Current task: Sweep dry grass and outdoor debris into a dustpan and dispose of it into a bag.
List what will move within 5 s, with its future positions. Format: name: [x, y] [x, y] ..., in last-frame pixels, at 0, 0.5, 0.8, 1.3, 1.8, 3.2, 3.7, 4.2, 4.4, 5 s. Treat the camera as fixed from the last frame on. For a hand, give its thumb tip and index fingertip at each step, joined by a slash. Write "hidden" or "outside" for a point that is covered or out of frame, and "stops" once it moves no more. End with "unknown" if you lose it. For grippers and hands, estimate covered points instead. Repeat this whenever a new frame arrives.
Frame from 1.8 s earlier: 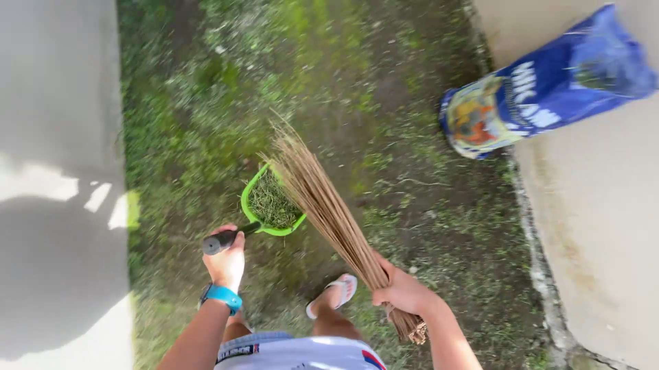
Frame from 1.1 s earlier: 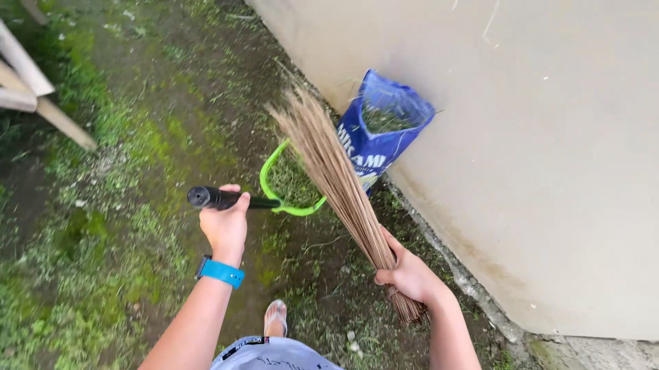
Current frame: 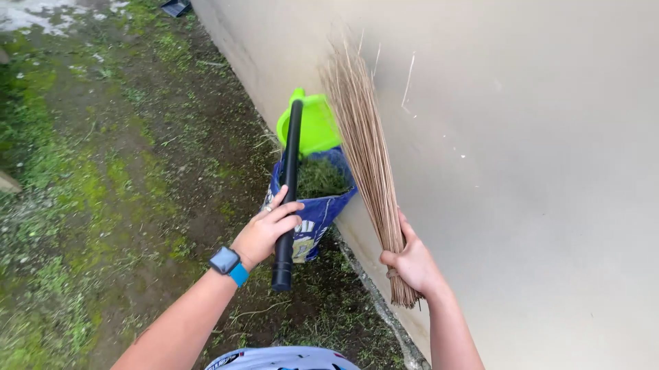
green long-handled dustpan: [306, 132] [215, 125] [117, 183] [29, 311] outside outside outside outside outside outside
brown stick broom: [371, 170] [302, 145] [210, 188] [226, 274] [193, 268] outside outside outside outside outside
left hand: [283, 241]/[296, 224] [204, 213]/[203, 205] [78, 233]/[61, 230] outside outside outside outside outside outside outside
right hand: [384, 256]/[399, 207] [320, 242]/[333, 189] [231, 262]/[243, 217] [215, 305]/[223, 317] [186, 296]/[202, 300] outside outside outside outside outside

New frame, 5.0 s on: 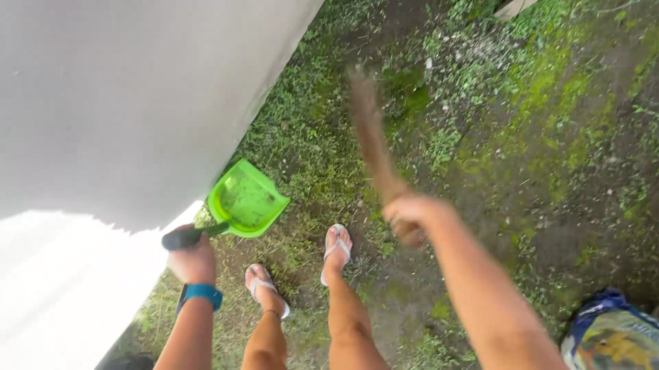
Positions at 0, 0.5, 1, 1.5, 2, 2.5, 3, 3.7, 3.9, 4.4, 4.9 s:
green long-handled dustpan: [242, 203] [219, 232] [209, 246] [193, 278] [196, 291] [150, 362] outside outside outside outside outside
brown stick broom: [378, 159] [406, 246] [340, 266] [256, 304] [245, 305] [272, 296] outside outside outside outside outside
left hand: [204, 233]/[191, 229] [186, 250]/[178, 243] [170, 280]/[158, 275] [145, 306]/[135, 305] [153, 310]/[139, 310] outside outside outside outside outside outside
right hand: [392, 213]/[394, 176] [400, 299]/[414, 265] [371, 351]/[376, 281] [288, 361]/[286, 304] [269, 368]/[268, 314] [268, 344]/[283, 294] outside outside outside outside outside

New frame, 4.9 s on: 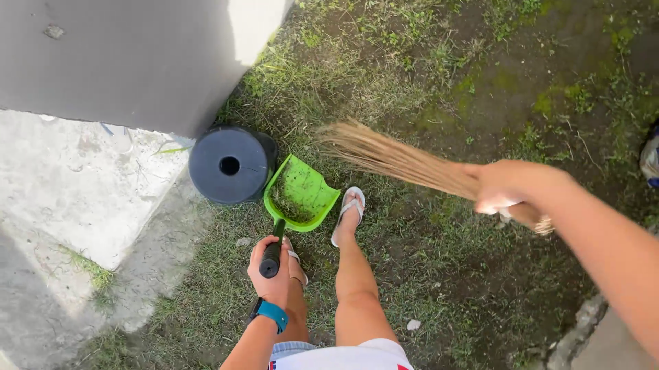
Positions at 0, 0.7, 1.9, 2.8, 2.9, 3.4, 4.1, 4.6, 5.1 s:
green long-handled dustpan: [298, 198] [319, 213] [279, 267] [225, 308] [211, 313] [178, 339] outside outside outside
brown stick broom: [427, 173] [467, 226] [358, 347] [391, 362] [350, 340] outside outside outside outside
left hand: [284, 244]/[276, 240] [300, 254]/[292, 248] [242, 306]/[238, 297] [162, 347]/[154, 339] [162, 349]/[155, 341] outside outside outside outside
right hand: [490, 212]/[453, 167] [528, 293]/[509, 235] outside outside outside/[353, 356] outside outside outside outside

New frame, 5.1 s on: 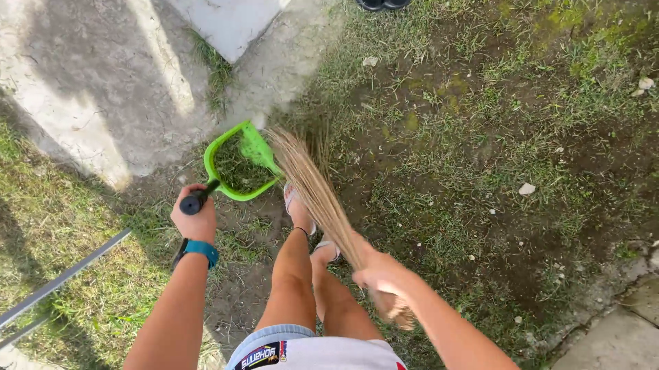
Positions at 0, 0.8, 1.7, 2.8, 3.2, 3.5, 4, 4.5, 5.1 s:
green long-handled dustpan: [239, 165] [215, 193] [181, 258] [195, 355] outside outside outside outside outside
brown stick broom: [332, 221] [360, 242] [273, 179] [189, 251] outside [194, 346] [148, 359] outside outside
left hand: [206, 197]/[202, 188] [167, 248]/[159, 239] [176, 333]/[162, 335] outside outside outside outside outside outside
right hand: [360, 283]/[354, 229] [375, 309]/[379, 249] [295, 225]/[296, 181] [228, 282]/[210, 241] outside/[251, 358] [232, 368]/[210, 335] [184, 368]/[162, 342] outside outside

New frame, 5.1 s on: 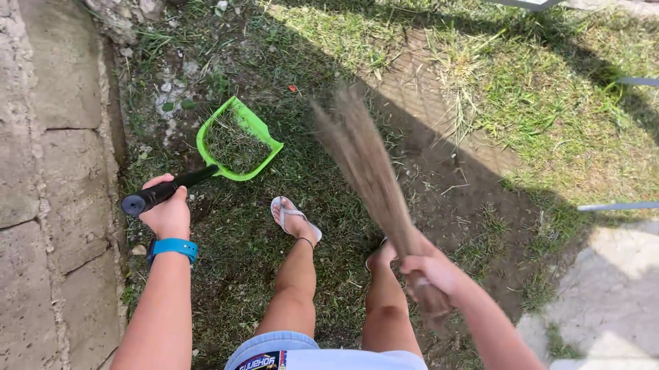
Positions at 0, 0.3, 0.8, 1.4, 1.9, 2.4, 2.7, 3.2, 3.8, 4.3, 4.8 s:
green long-handled dustpan: [234, 145] [214, 137] [185, 144] [167, 137] [162, 145] [145, 170] [142, 174] [140, 196] [150, 224] [177, 288] [171, 308]
brown stick broom: [385, 203] [338, 183] [407, 115] [333, 70] [270, 109] [232, 78] [169, 61] [253, 45] [208, 77] [211, 248] [226, 267]
left hand: [184, 187]/[169, 179] [189, 162]/[179, 153] [135, 199]/[114, 192] [155, 171]/[144, 165] [146, 197]/[128, 193] [148, 204]/[133, 206] [151, 201]/[138, 203] [149, 233]/[135, 233] [166, 294]/[151, 302] [197, 323]/[185, 328] [194, 330]/[180, 335]
right hand: [401, 267]/[399, 232] [332, 226]/[337, 223] [416, 163]/[418, 166] [358, 123]/[360, 94] [321, 142]/[300, 106] [282, 83]/[250, 65] [213, 95]/[197, 66] [296, 71]/[276, 28] [253, 96]/[226, 56] [255, 247]/[247, 225] [268, 269]/[249, 247]

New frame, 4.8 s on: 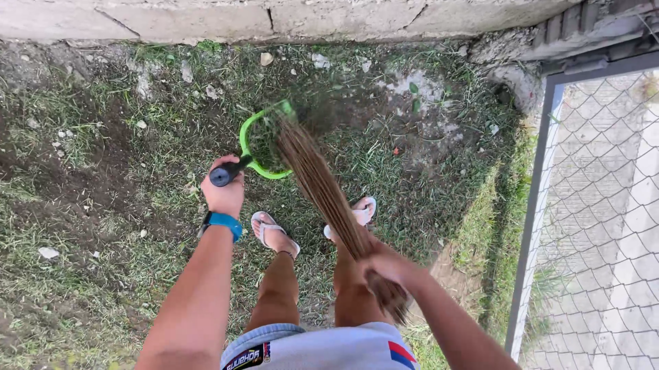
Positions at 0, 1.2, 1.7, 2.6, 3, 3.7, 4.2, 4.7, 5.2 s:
green long-handled dustpan: [264, 145] [204, 183] [140, 225] [79, 241] [52, 249] [41, 257] outside outside outside
brown stick broom: [335, 211] [268, 248] [327, 251] [175, 296] [168, 253] [78, 302] outside outside outside
left hand: [240, 172]/[235, 161] [185, 206]/[178, 195] [83, 266]/[70, 260] [46, 276]/[31, 270] [52, 275]/[34, 271] [38, 283]/[20, 282] outside outside outside
right hand: [362, 269]/[356, 229] [282, 295]/[283, 293] [321, 286]/[324, 283] [193, 349]/[203, 350] [179, 300]/[181, 300] [98, 351]/[116, 296] outside outside outside

